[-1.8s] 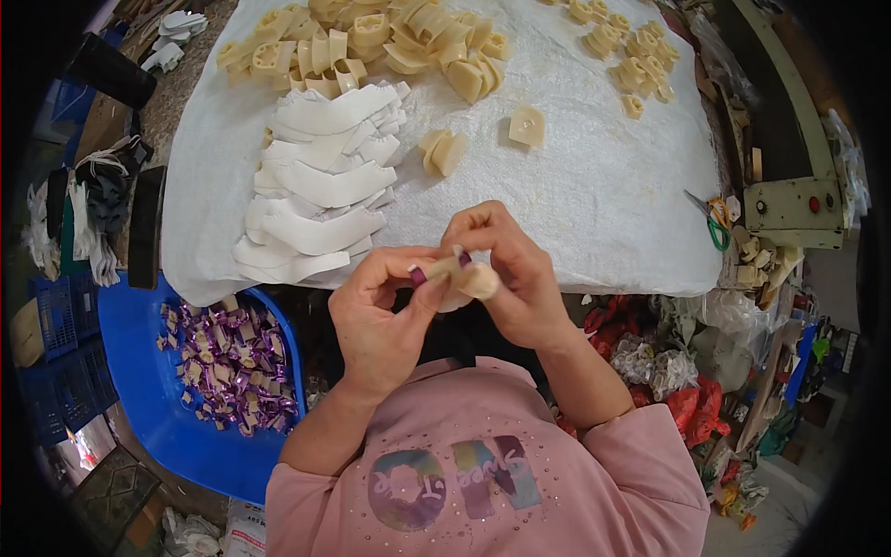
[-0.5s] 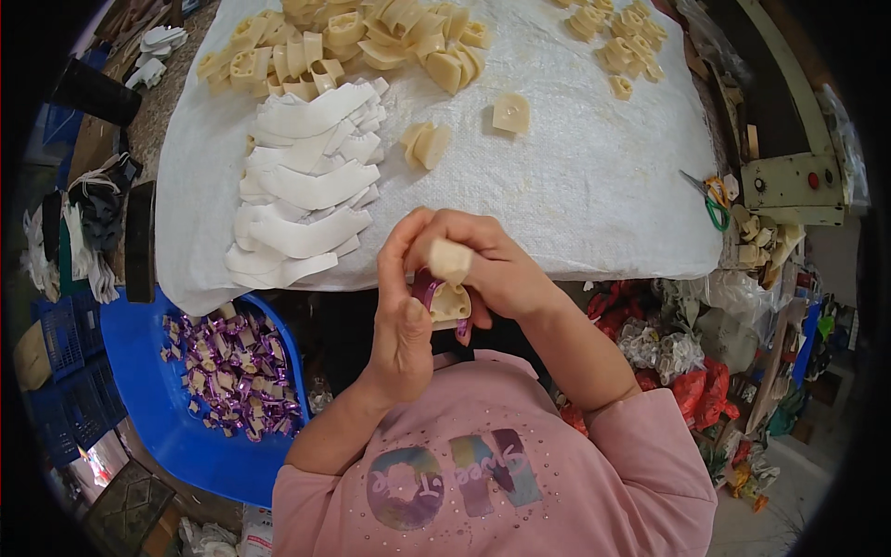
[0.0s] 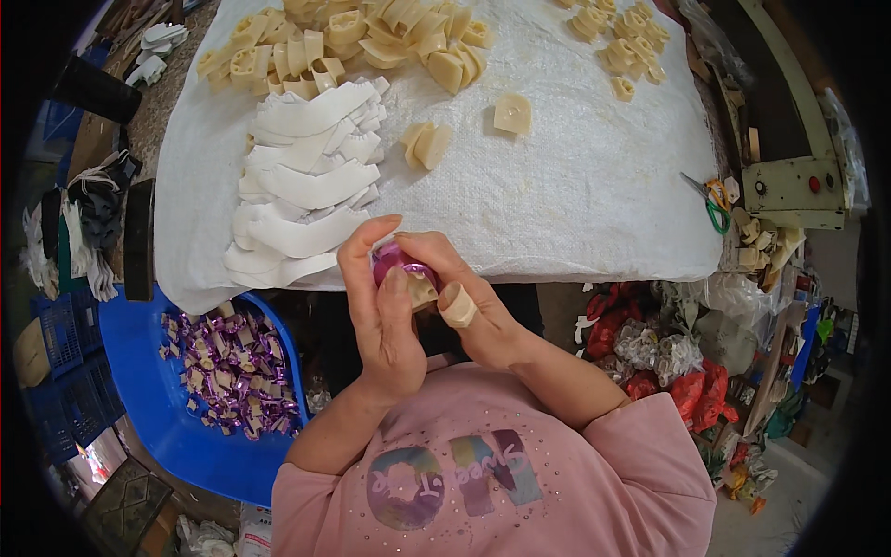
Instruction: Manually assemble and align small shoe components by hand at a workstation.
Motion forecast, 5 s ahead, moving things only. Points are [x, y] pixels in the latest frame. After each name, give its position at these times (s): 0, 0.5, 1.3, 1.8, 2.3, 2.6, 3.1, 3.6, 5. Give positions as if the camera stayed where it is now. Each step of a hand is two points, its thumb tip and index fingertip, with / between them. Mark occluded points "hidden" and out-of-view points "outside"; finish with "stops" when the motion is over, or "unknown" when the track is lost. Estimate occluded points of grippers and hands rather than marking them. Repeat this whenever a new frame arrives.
beige heel with purple foil wrap: [408, 277] [409, 274] [437, 289] [445, 287] [428, 271] [412, 261] [400, 269] [194, 339] hidden
beige plastic heel block: [512, 114] [512, 114] [512, 114] [512, 114] [512, 114] [512, 114] [512, 114] [512, 114] [545, 126]
curved white-backed purple foil strip: [317, 188] [317, 188] [317, 188] [317, 188] [317, 188] [317, 188] [317, 188] [317, 188] [386, 233]
left hand: [391, 278]/[383, 224] [326, 278]/[381, 199] [432, 298]/[430, 246] [461, 290]/[429, 257] [445, 265]/[409, 248] [436, 261]/[400, 244] [414, 286]/[394, 272] [198, 347]/[182, 340] [373, 252]/[394, 198]
right hand: [428, 298]/[393, 259] [440, 267]/[404, 231] [450, 246]/[447, 258] [463, 252]/[438, 262] [449, 243]/[421, 238] [449, 244]/[418, 228] [408, 282]/[411, 250] [393, 193]/[368, 172] [560, 141]/[556, 110]

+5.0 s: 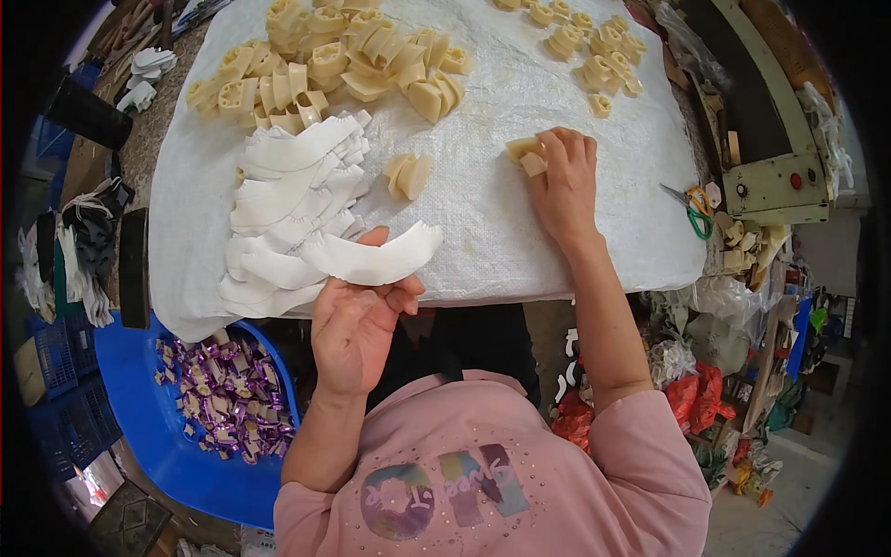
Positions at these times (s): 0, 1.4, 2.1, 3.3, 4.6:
beige plastic heel block: [523, 150] [399, 297] [401, 286] [387, 315] [419, 319]
curved white-backed purple foil strip: [373, 262] [359, 287] [383, 296] [416, 271] [408, 317]
left hand: [361, 281]/[380, 229] [346, 304]/[361, 267] [380, 314]/[381, 290] [375, 323]/[377, 327] [416, 327]/[409, 333]
right hand: [539, 164]/[535, 133] [423, 302]/[415, 291] [426, 300]/[414, 293] [434, 313]/[424, 293] [427, 311]/[408, 277]

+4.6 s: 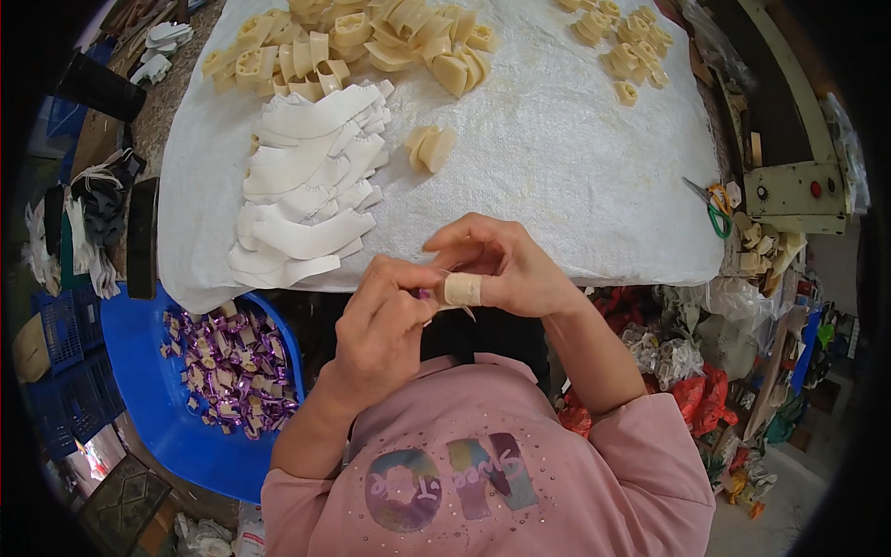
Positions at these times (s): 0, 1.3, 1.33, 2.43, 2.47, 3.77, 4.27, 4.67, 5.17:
beige plastic heel block: [436, 295] [446, 264] [447, 260] [413, 284] [411, 282] [437, 290] [433, 290] [428, 275] [405, 275]
curved white-backed purple foil strip: [423, 294] [423, 269] [426, 276] [401, 266] [396, 264] [428, 309] [436, 262] [430, 246] [421, 282]
left hand: [431, 304]/[425, 309] [435, 309]/[428, 270] [421, 312]/[419, 250] [393, 278]/[392, 228] [389, 274]/[387, 226] [437, 297]/[428, 252] [458, 293]/[420, 265] [451, 273]/[409, 257] [437, 280]/[406, 257]
right hand: [444, 287]/[426, 251] [453, 286]/[438, 224] [452, 285]/[442, 221] [426, 290]/[394, 259] [429, 289]/[396, 256] [449, 255]/[445, 265] [457, 257]/[435, 263] [457, 245]/[428, 244] [441, 278]/[415, 238]

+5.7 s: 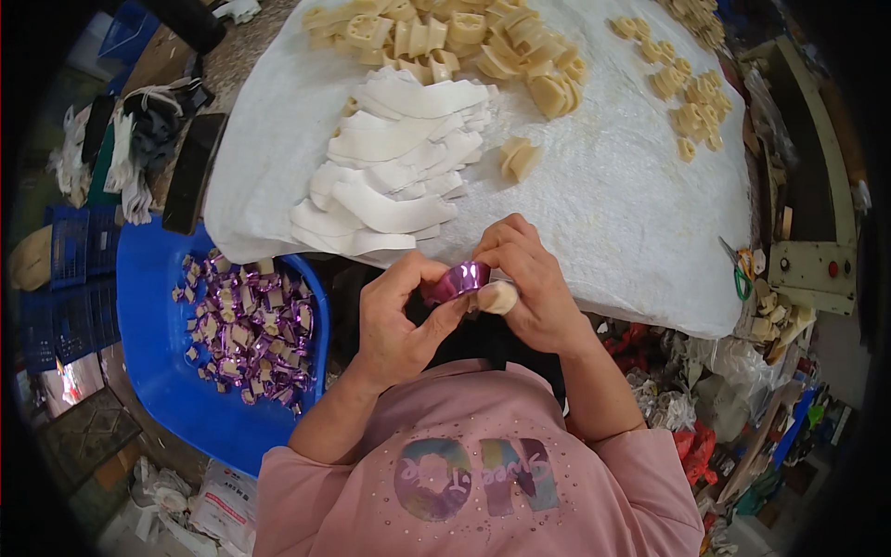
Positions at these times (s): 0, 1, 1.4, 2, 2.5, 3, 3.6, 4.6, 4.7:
beige plastic heel block: [525, 162] [525, 162] [520, 155] [561, 212] [523, 274] [512, 280] [501, 261] hidden hidden
curved white-backed purple foil strip: [390, 214] [442, 235] [458, 226] [458, 234] [457, 241] [457, 259] [472, 260] hidden hidden
left hand: [467, 298]/[450, 286] [449, 277]/[456, 250] [455, 225]/[481, 213] [452, 238]/[471, 211] [468, 250]/[499, 228] [473, 272]/[501, 250] [465, 263]/[471, 253] [511, 293]/[494, 293] [508, 293]/[497, 295]
right hand: [470, 292]/[477, 263] [485, 262]/[482, 243] [518, 170]/[536, 143] [567, 225]/[571, 182] [520, 277]/[549, 250] [516, 278]/[532, 266] [524, 286]/[522, 274] [503, 318]/[503, 309] [503, 317]/[504, 306]

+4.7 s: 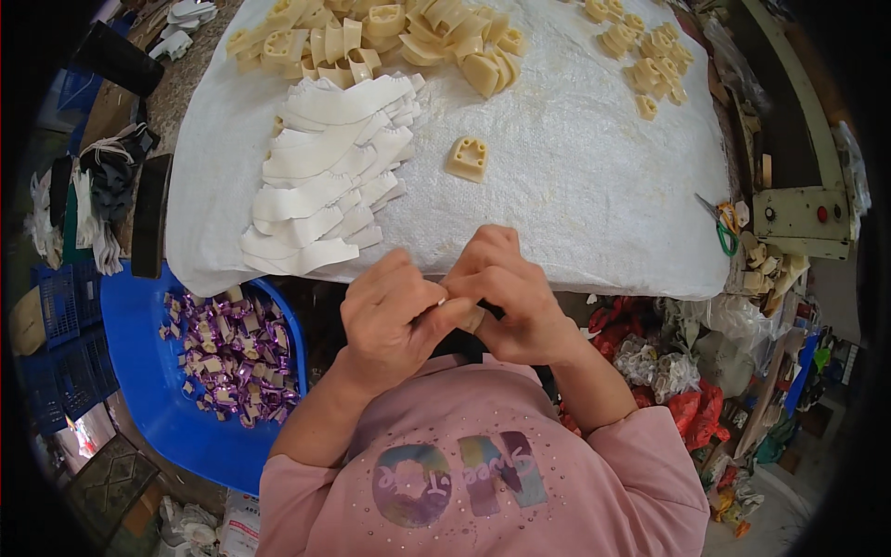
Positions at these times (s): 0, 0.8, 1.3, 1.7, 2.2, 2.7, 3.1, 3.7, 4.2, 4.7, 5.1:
beige plastic heel block: hidden [461, 297] [465, 277] [465, 295] [462, 278] [474, 275] [465, 269] [456, 284] [456, 292] [448, 272] [450, 265]
curved white-backed purple foil strip: hidden [473, 270] [452, 262] [445, 304] [435, 283] [446, 279] [443, 277] [442, 264] [442, 276] [435, 257] [428, 259]
left hand: [457, 291]/[445, 296] [444, 313]/[450, 313] [445, 295]/[448, 296] [454, 313]/[451, 315] [448, 288]/[437, 279] [466, 283]/[459, 271] [454, 296]/[448, 287] [439, 281]/[443, 230] [434, 287]/[433, 230] [437, 278]/[420, 214] [438, 303]/[415, 202]
right hand: [460, 315]/[454, 305] [515, 272]/[486, 261] [492, 277]/[465, 254] [470, 316]/[451, 253] [474, 285]/[466, 256] [466, 272]/[468, 258] [474, 278]/[453, 220] [455, 285]/[451, 240] [444, 286]/[425, 270] [459, 280]/[431, 241] [482, 248]/[470, 218]

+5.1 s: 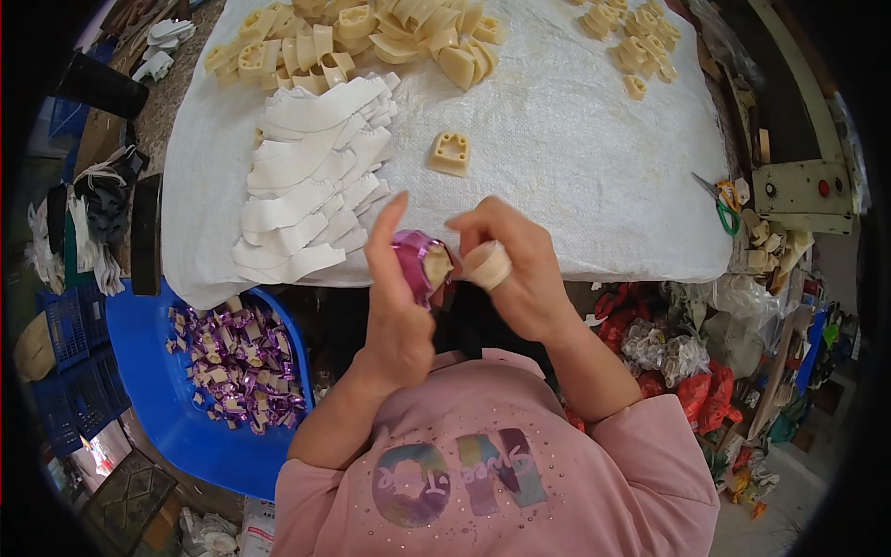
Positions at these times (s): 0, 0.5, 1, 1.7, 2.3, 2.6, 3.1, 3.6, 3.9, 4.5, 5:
beige plastic heel block: [430, 266] [448, 277] [456, 287] [442, 273] [432, 269] [413, 279] [190, 361] hidden hidden hidden hidden
beige plastic heel block: [450, 153] [450, 153] [450, 153] [450, 153] [450, 153] [450, 153] [450, 153] [450, 153] [450, 153] [443, 157] [498, 158]
curved white-backed purple foil strip: [412, 260] [439, 299] [456, 259] [440, 244] [432, 266] [412, 277] [186, 362] hidden hidden hidden hidden
curved white-backed purple foil strip: [287, 212] [287, 212] [287, 212] [287, 212] [287, 212] [287, 212] [287, 212] [273, 201] [323, 133] [350, 237] [372, 243]
left hand: [420, 305]/[398, 203] [451, 295]/[437, 242] [469, 293]/[449, 254] [465, 266]/[426, 252] [445, 289]/[442, 270] [425, 294]/[411, 277] [194, 354]/[181, 348] [289, 263]/[288, 251] [291, 256]/[289, 242] [332, 243]/[375, 218] [355, 249]/[381, 219]
right hand: [465, 245]/[454, 215] [473, 232]/[464, 243] [473, 247]/[459, 253] [455, 250]/[438, 240] [454, 280]/[432, 251] [420, 284]/[428, 255] [327, 265]/[302, 238] [310, 220]/[298, 208] [337, 157]/[336, 149] [456, 191]/[443, 164] [526, 161]/[499, 140]

